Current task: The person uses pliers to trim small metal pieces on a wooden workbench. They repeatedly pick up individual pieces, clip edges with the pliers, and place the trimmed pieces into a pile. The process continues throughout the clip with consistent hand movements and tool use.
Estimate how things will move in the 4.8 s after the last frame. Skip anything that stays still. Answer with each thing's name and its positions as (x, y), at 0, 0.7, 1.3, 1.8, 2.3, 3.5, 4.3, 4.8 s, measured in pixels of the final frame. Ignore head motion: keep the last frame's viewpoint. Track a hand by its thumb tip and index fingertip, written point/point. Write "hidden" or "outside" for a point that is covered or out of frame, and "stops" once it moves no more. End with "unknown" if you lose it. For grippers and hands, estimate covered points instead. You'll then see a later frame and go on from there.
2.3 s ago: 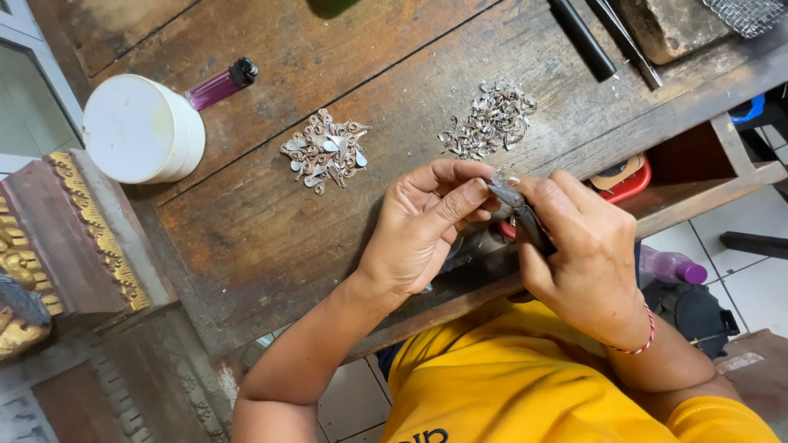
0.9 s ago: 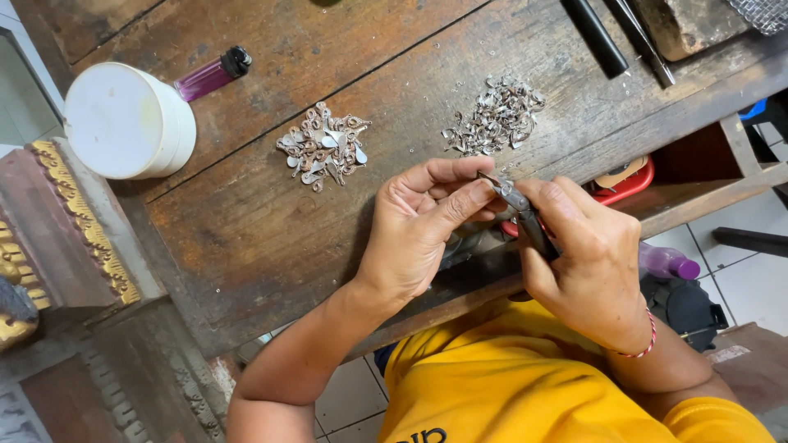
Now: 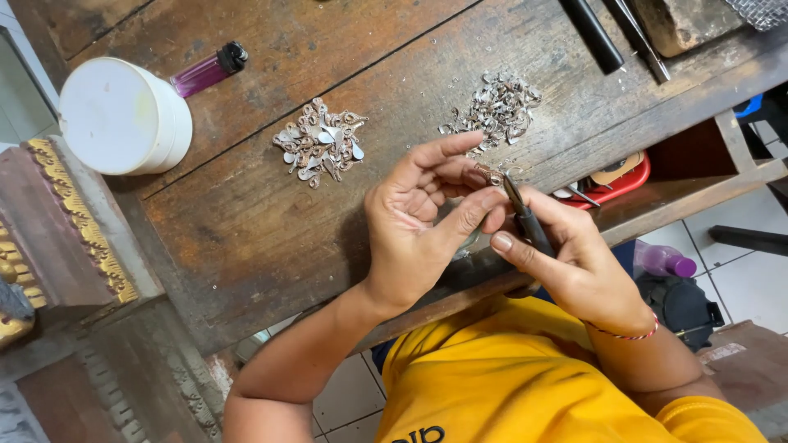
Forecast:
left hand: (495, 197)/(474, 139) (497, 202)/(488, 166) (493, 193)/(496, 158) (494, 197)/(501, 158) (495, 196)/(501, 151) (486, 193)/(487, 162) (490, 203)/(491, 173) (492, 204)/(493, 168)
right hand: (495, 237)/(492, 233) (493, 250)/(493, 245) (499, 247)/(493, 245) (502, 253)/(496, 250) (504, 252)/(498, 249) (495, 250)/(466, 238) (494, 249)/(484, 253) (501, 252)/(493, 261)

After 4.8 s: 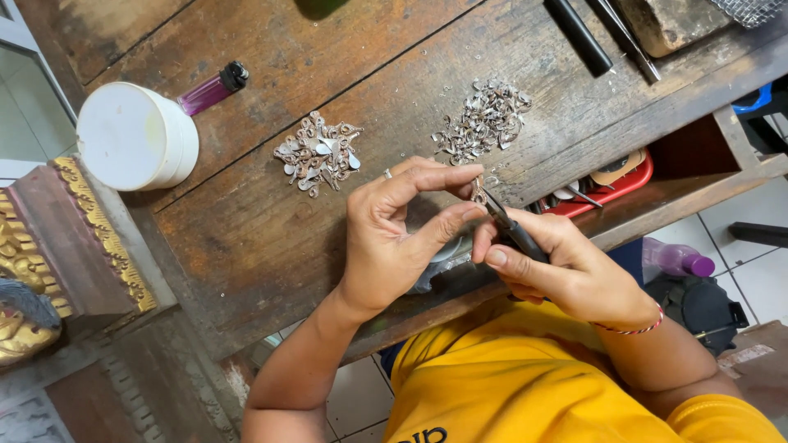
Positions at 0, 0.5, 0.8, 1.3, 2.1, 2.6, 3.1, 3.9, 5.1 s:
small silver filigree piece: (477, 192) (476, 194) (477, 192) (480, 195) (482, 191) (481, 182) (475, 191) (496, 196) (497, 209)
left hand: (478, 207)/(477, 172) (479, 215)/(471, 179) (479, 213)/(471, 178) (481, 217)/(471, 185) (481, 214)/(470, 180) (480, 205)/(472, 170) (475, 203)/(459, 166) (491, 215)/(491, 201) (504, 228)/(490, 215)
right hand: (492, 254)/(485, 263) (486, 253)/(472, 253) (485, 253)/(473, 256) (482, 257)/(472, 264) (482, 249)/(465, 248) (480, 239)/(472, 243) (490, 254)/(461, 244) (494, 250)/(488, 260) (484, 254)/(456, 194)

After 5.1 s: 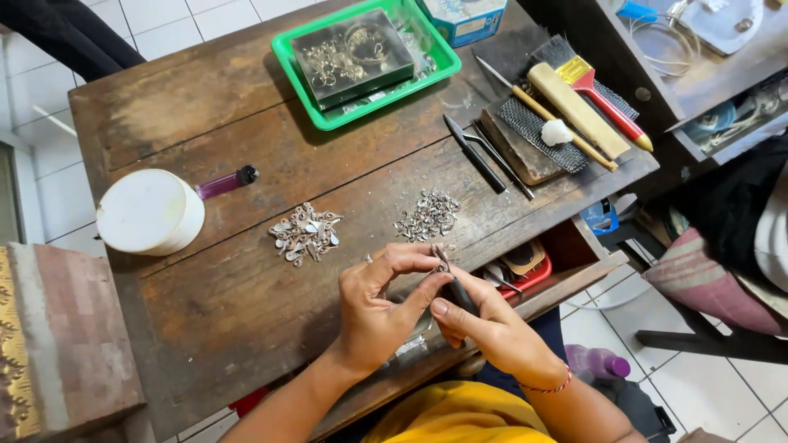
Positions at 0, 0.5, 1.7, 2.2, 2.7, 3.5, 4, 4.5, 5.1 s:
left hand: (446, 276)/(437, 266) (453, 277)/(443, 264) (446, 274)/(441, 266) (446, 278)/(443, 265) (445, 277)/(441, 266) (443, 274)/(439, 262) (443, 276)/(441, 267) (433, 267)/(434, 258) (426, 253)/(432, 247)
right hand: (434, 301)/(412, 263) (442, 304)/(416, 263) (444, 306)/(432, 297) (441, 306)/(424, 279) (440, 309)/(421, 281) (445, 310)/(431, 298) (449, 313)/(440, 309) (449, 310)/(445, 318) (449, 313)/(419, 275)

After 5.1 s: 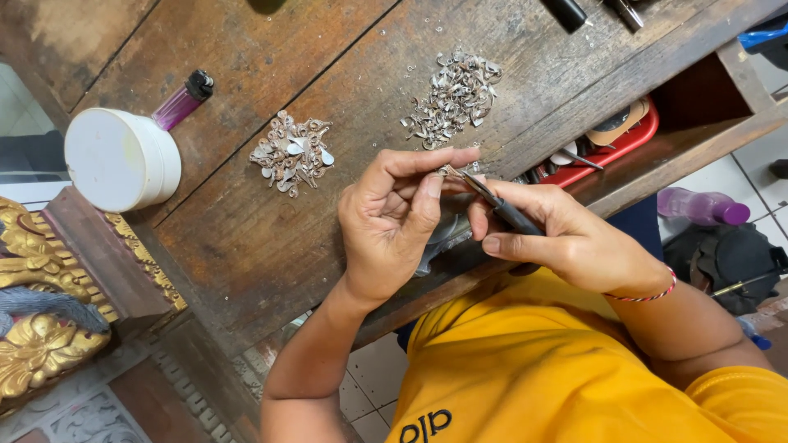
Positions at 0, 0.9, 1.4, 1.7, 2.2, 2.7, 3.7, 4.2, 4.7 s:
black-handled cutting pliers: (506, 210) (521, 195) (554, 192) (545, 187) (548, 194) (553, 195) (506, 220) (509, 215) (487, 219)
small silver filigree piece: (446, 171) (413, 146) (400, 135) (400, 135) (400, 135) (400, 135) (410, 154) (416, 166) (451, 189)
left hand: (436, 178)/(448, 162) (379, 179)/(368, 143) (283, 313)/(208, 292) (366, 291)/(283, 255) (459, 212)/(411, 134) (392, 123)/(360, 110) (390, 185)/(389, 171) (424, 201)/(395, 155) (447, 218)/(430, 183)
right hand: (483, 243)/(442, 190) (487, 213)/(499, 204) (526, 209)/(532, 195) (513, 216)/(524, 206) (513, 218)/(523, 218) (517, 223)/(527, 219) (495, 259)/(484, 219) (484, 241)/(478, 229) (466, 247)/(457, 234)

